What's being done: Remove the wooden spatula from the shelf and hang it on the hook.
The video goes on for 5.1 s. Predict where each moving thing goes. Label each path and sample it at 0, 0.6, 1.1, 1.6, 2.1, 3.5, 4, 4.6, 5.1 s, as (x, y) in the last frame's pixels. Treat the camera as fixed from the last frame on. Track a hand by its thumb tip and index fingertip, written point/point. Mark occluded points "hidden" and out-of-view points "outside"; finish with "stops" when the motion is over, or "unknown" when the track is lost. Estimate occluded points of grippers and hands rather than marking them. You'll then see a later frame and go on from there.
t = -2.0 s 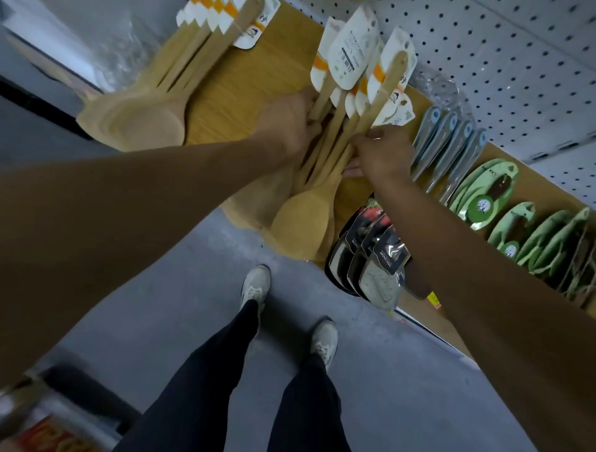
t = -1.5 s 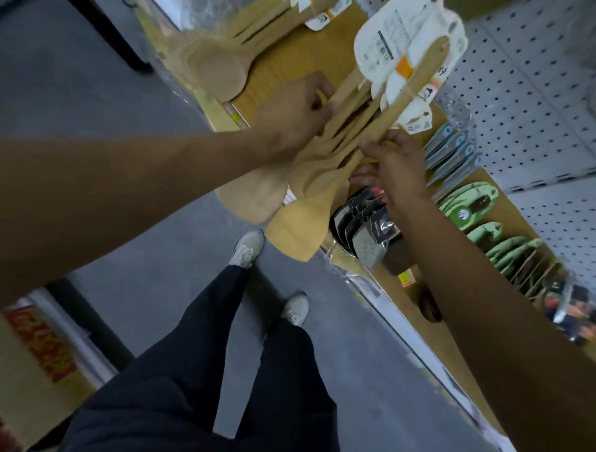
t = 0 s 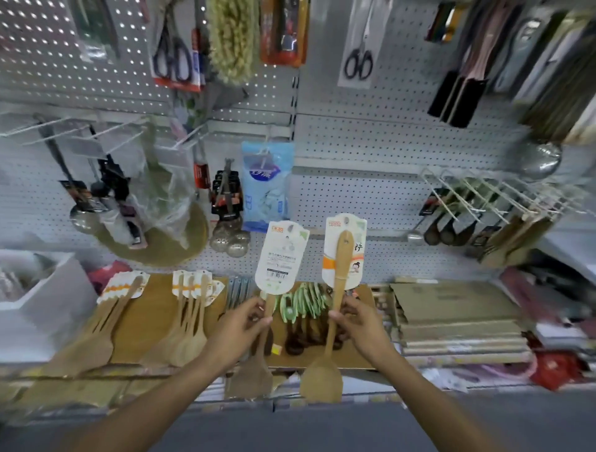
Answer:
wooden spatula with white card label: (267, 312) (451, 316) (557, 314) (577, 278) (578, 268) outside outside (592, 261) outside
wooden spatula with white card label: (335, 309) (546, 330) outside outside outside outside outside (563, 232) (565, 223)
left hand: (273, 319)/(271, 311) (454, 325)/(454, 316) (562, 323)/(559, 316) (582, 286)/(581, 280) (585, 275)/(581, 270) outside outside (595, 268)/outside outside
right hand: (330, 311)/(330, 313) (523, 332)/(524, 337) outside outside outside outside outside/(595, 258) (553, 241)/(551, 241) (571, 245)/(569, 245)

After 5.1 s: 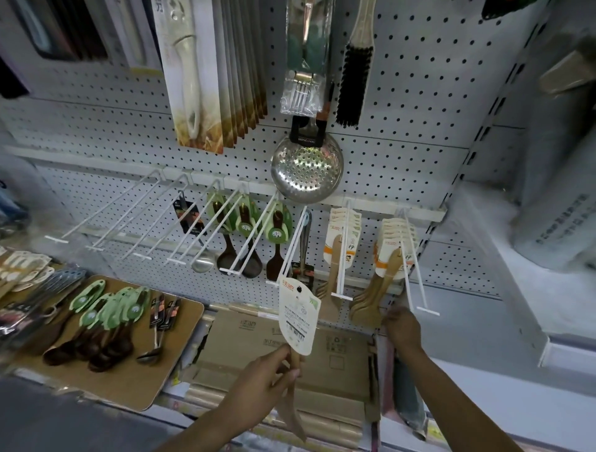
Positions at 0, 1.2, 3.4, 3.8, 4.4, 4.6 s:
wooden spatula with white card label: (294, 362) (319, 384) (335, 297) (336, 280) (333, 273) (333, 273)
left hand: (299, 369)/(298, 369) (322, 405)/(329, 405) (337, 304)/(338, 308) (314, 314)/(313, 305) (267, 336)/(267, 305) (237, 353)/(237, 316)
right hand: (387, 318)/(384, 318) (310, 396)/(310, 387) (335, 288)/(337, 291) (335, 296)/(336, 297) (311, 328)/(309, 300) (293, 344)/(290, 309)

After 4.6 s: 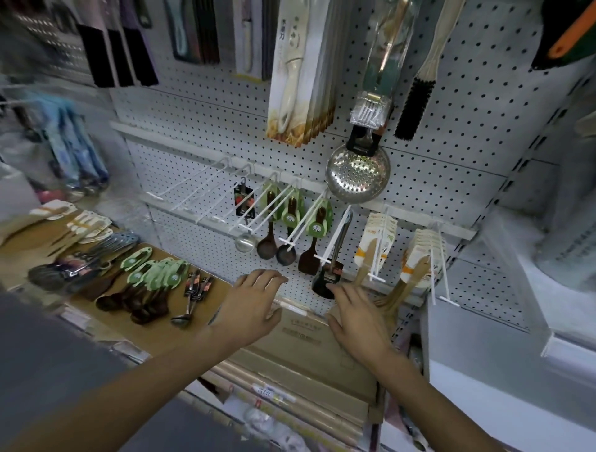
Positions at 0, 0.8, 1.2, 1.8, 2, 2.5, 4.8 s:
wooden spatula with white card label: hidden hidden hidden (52, 247) (52, 247) (52, 247) (43, 233)
left hand: (281, 309)/(284, 281) outside outside outside outside outside (35, 232)/(40, 231)
right hand: (327, 312)/(329, 284) (20, 331)/(32, 290) outside outside outside outside (40, 239)/(39, 234)

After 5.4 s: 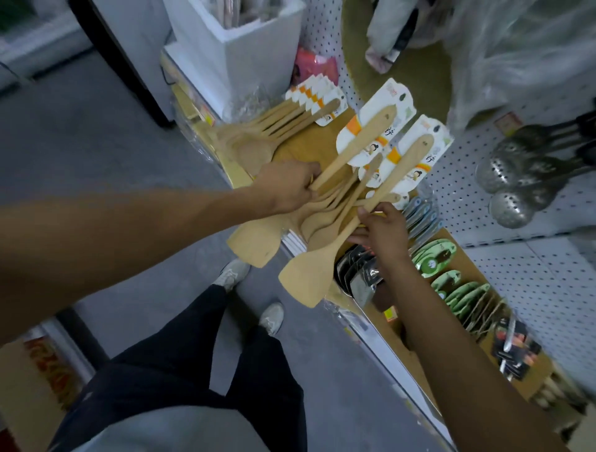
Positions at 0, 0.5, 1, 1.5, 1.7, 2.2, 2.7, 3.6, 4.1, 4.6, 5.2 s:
wooden spatula with white card label: (315, 185) (315, 226) (382, 355) outside outside outside outside outside outside outside outside
wooden spatula with white card label: (365, 211) (392, 267) outside outside outside hidden hidden outside outside outside outside
left hand: (317, 190)/(312, 179) (315, 237)/(306, 225) (372, 372)/(376, 371) outside outside outside outside outside outside outside outside
right hand: (359, 210)/(361, 213) (380, 265)/(390, 266) outside/(494, 440) outside outside unknown

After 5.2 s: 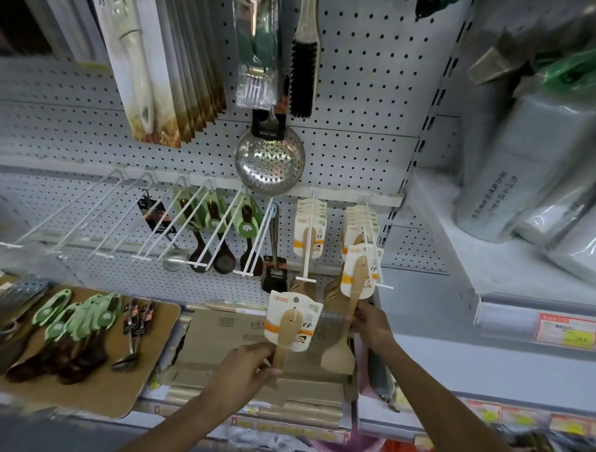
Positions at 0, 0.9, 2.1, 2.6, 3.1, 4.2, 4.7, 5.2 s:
wooden spatula with white card label: (280, 352) (281, 339) (287, 357) (290, 344) (290, 344) (296, 305) (301, 280) (304, 262)
wooden spatula with white card label: (351, 308) (351, 278) (350, 269) stops
left hand: (281, 371)/(277, 365) (282, 360)/(277, 355) (287, 395)/(283, 396) (289, 375)/(281, 377) (288, 373)/(288, 370) (294, 334)/(288, 339) (299, 305)/(298, 308) (284, 299)/(285, 292)
right hand: (353, 315)/(347, 315) (356, 298)/(355, 299) (281, 365)/(283, 357) (284, 347)/(287, 344) (285, 347)/(288, 343) (292, 307)/(296, 310) (297, 277)/(302, 275) (308, 289)/(308, 285)

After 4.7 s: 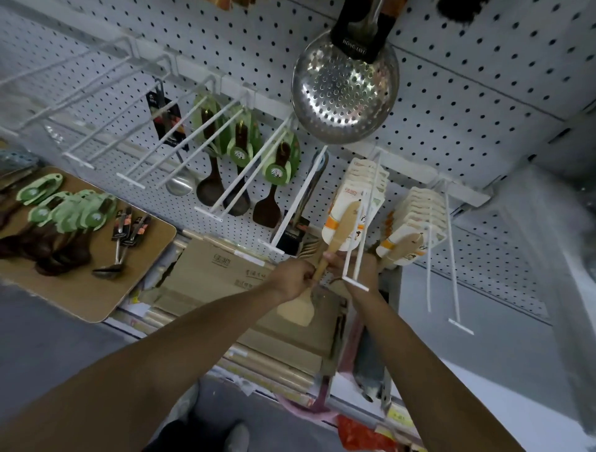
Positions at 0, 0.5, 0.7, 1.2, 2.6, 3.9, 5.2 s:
wooden spatula with white card label: (326, 258) (335, 238) (336, 236) (336, 236) hidden hidden hidden
left hand: (312, 282)/(309, 284) (298, 272)/(300, 263) (290, 278)/(296, 256) (247, 313)/(252, 270) outside outside outside
right hand: (324, 255)/(330, 254) (329, 269)/(330, 264) (331, 283)/(332, 264) (297, 310)/(301, 273) outside outside outside

